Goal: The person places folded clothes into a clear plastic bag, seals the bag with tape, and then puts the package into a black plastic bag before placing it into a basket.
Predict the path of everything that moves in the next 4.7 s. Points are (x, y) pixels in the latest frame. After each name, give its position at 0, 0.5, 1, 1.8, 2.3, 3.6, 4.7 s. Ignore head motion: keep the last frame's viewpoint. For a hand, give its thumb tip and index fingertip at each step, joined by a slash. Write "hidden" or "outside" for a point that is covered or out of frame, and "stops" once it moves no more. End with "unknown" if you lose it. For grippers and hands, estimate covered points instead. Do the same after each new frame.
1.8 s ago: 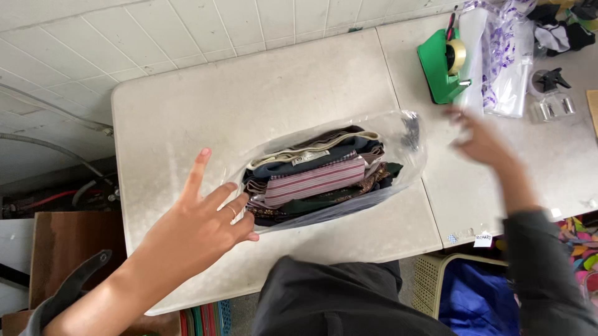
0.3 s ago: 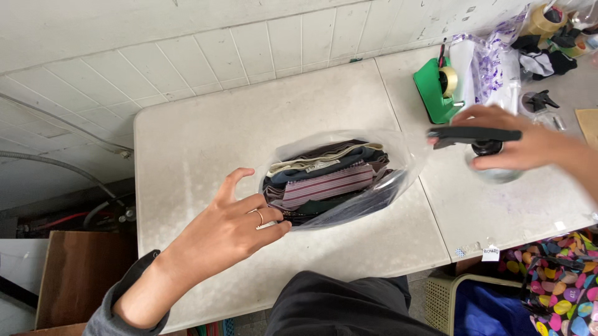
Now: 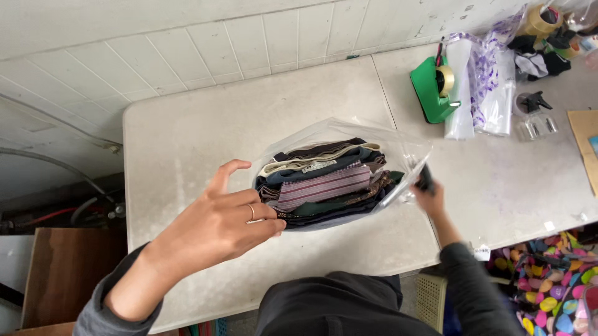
clear plastic bag of folded clothes: (327, 179) (325, 167) (319, 190) (321, 288) (320, 284) (322, 270) (323, 267)
left hand: (277, 221)/(278, 230) (261, 180)/(246, 147) (210, 191)/(218, 192) (305, 257)/(320, 207) (289, 276)/(323, 266) (232, 288)/(243, 291) (307, 298)/(302, 308)
right hand: (408, 187)/(415, 183) (448, 150)/(435, 129) (427, 172)/(414, 161) (447, 291)/(428, 277) (393, 261)/(350, 281) (412, 250)/(406, 267) (413, 245)/(398, 264)

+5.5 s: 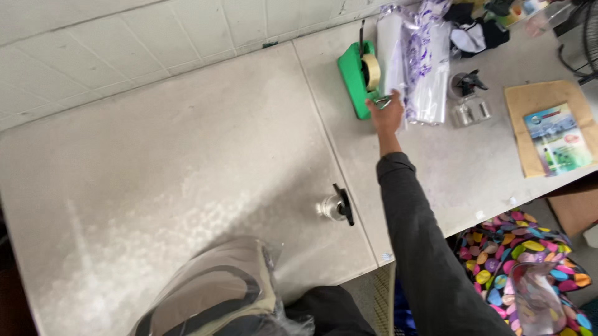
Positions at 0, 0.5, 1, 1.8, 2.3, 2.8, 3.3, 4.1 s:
clear plastic bag of folded clothes: hidden hidden (222, 323) outside outside outside outside outside
green tape dispenser: (362, 79) (369, 125) (377, 194) (366, 197) stops
right hand: (365, 105)/(392, 91) (372, 159)/(389, 153) (399, 210)/(393, 218) (401, 227)/(408, 243) (353, 261)/(380, 273) outside outside/(174, 327) outside/(288, 317)

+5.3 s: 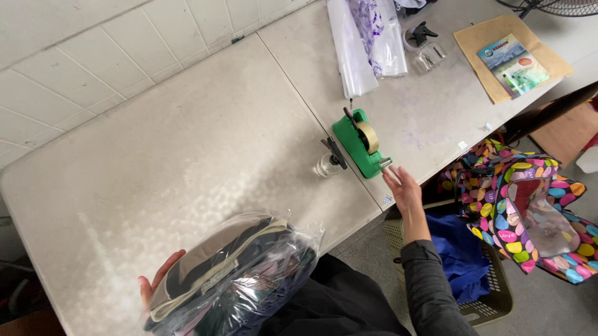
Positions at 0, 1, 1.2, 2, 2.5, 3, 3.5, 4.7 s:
clear plastic bag of folded clothes: (234, 278) (209, 311) (220, 298) (216, 282) (212, 279) (223, 269) (214, 275) (215, 274)
left hand: (127, 285)/(167, 256) outside (131, 334)/(142, 335) (123, 322)/outside outside/(127, 324) (335, 248)/(312, 218) (345, 249)/(313, 219) (358, 247)/(326, 221)
right hand: (401, 173)/(401, 179) outside (200, 333)/(184, 308) (160, 269)/(164, 266) (297, 234)/(279, 214) (313, 182)/(309, 173) (380, 161)/(382, 164) (271, 255)/(273, 234)

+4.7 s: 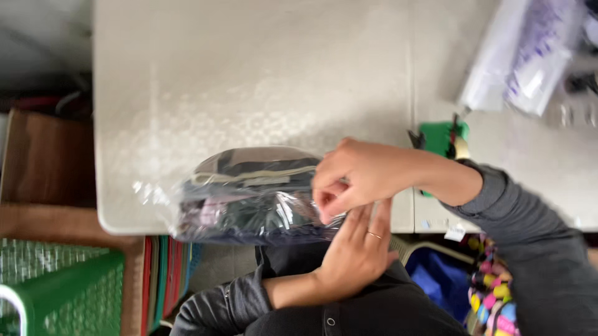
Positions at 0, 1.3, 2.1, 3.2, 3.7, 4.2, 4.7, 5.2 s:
clear plastic bag of folded clothes: (262, 196) (276, 181) (246, 199) (268, 189) (255, 180) (261, 184) (284, 181) (278, 181)
left hand: (400, 255)/(388, 213) (198, 232)/(141, 215) (155, 164)/(162, 178) (165, 213)/(171, 218) (175, 236)/(186, 236) (204, 227)/(208, 220) (215, 213)/(220, 211) (209, 213)/(204, 215)
right hand: (328, 215)/(345, 198) (317, 126)/(305, 123) (193, 174)/(199, 167) (225, 228)/(205, 193) (191, 228)/(190, 223) (210, 222)/(209, 223) (381, 200)/(382, 204) (459, 186)/(458, 191)

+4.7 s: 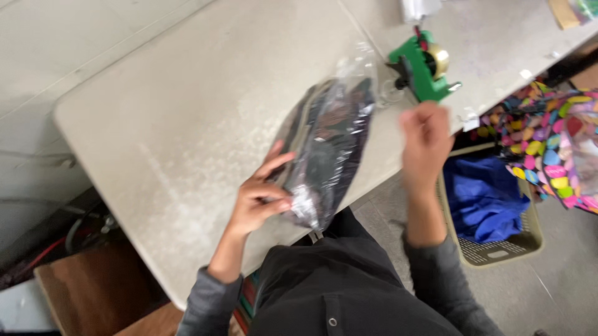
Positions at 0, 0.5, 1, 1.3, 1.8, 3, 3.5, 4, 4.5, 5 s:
clear plastic bag of folded clothes: (327, 149) (315, 160) (308, 163) (319, 161) (323, 151) (308, 160) (311, 160) (322, 156) (319, 150) (317, 148)
left hand: (291, 209)/(291, 208) (284, 215)/(279, 222) (271, 214)/(269, 217) (285, 213)/(279, 218) (297, 205)/(292, 208) (286, 210)/(285, 210) (265, 214)/(282, 209) (244, 165)/(254, 141) (339, 77)/(339, 81) (339, 74)/(341, 77)
right hand: (407, 118)/(409, 120) (444, 86)/(445, 91) (452, 103)/(468, 112) (451, 108)/(460, 115) (358, 221)/(370, 215) (298, 191)/(317, 163) (326, 86)/(332, 74) (353, 64)/(350, 67) (344, 59)/(358, 46) (358, 67)/(353, 65)

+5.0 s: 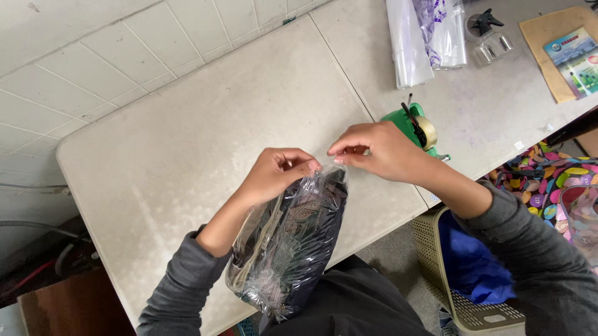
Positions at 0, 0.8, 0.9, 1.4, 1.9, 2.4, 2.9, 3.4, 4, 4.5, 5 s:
clear plastic bag of folded clothes: (290, 238) (304, 243) (305, 244) (301, 247) (306, 246) (324, 243) (325, 246) (330, 237) (347, 250) (339, 269) (318, 279)
left hand: (318, 164)/(322, 165) (326, 180)/(322, 171) (322, 177)/(317, 170) (308, 189)/(310, 171) (312, 195)/(315, 175) (330, 187)/(329, 178) (326, 191)/(327, 182) (328, 190)/(329, 181) (356, 193)/(356, 189) (345, 231)/(350, 228) (310, 248)/(315, 246)
right hand: (336, 162)/(331, 160) (327, 167)/(324, 142) (321, 178)/(324, 162) (316, 183)/(313, 191) (325, 182)/(323, 187) (352, 196)/(347, 190) (436, 157)/(441, 157) (446, 173)/(457, 190) (426, 195)/(432, 216) (357, 234)/(372, 269) (332, 255)/(351, 290)

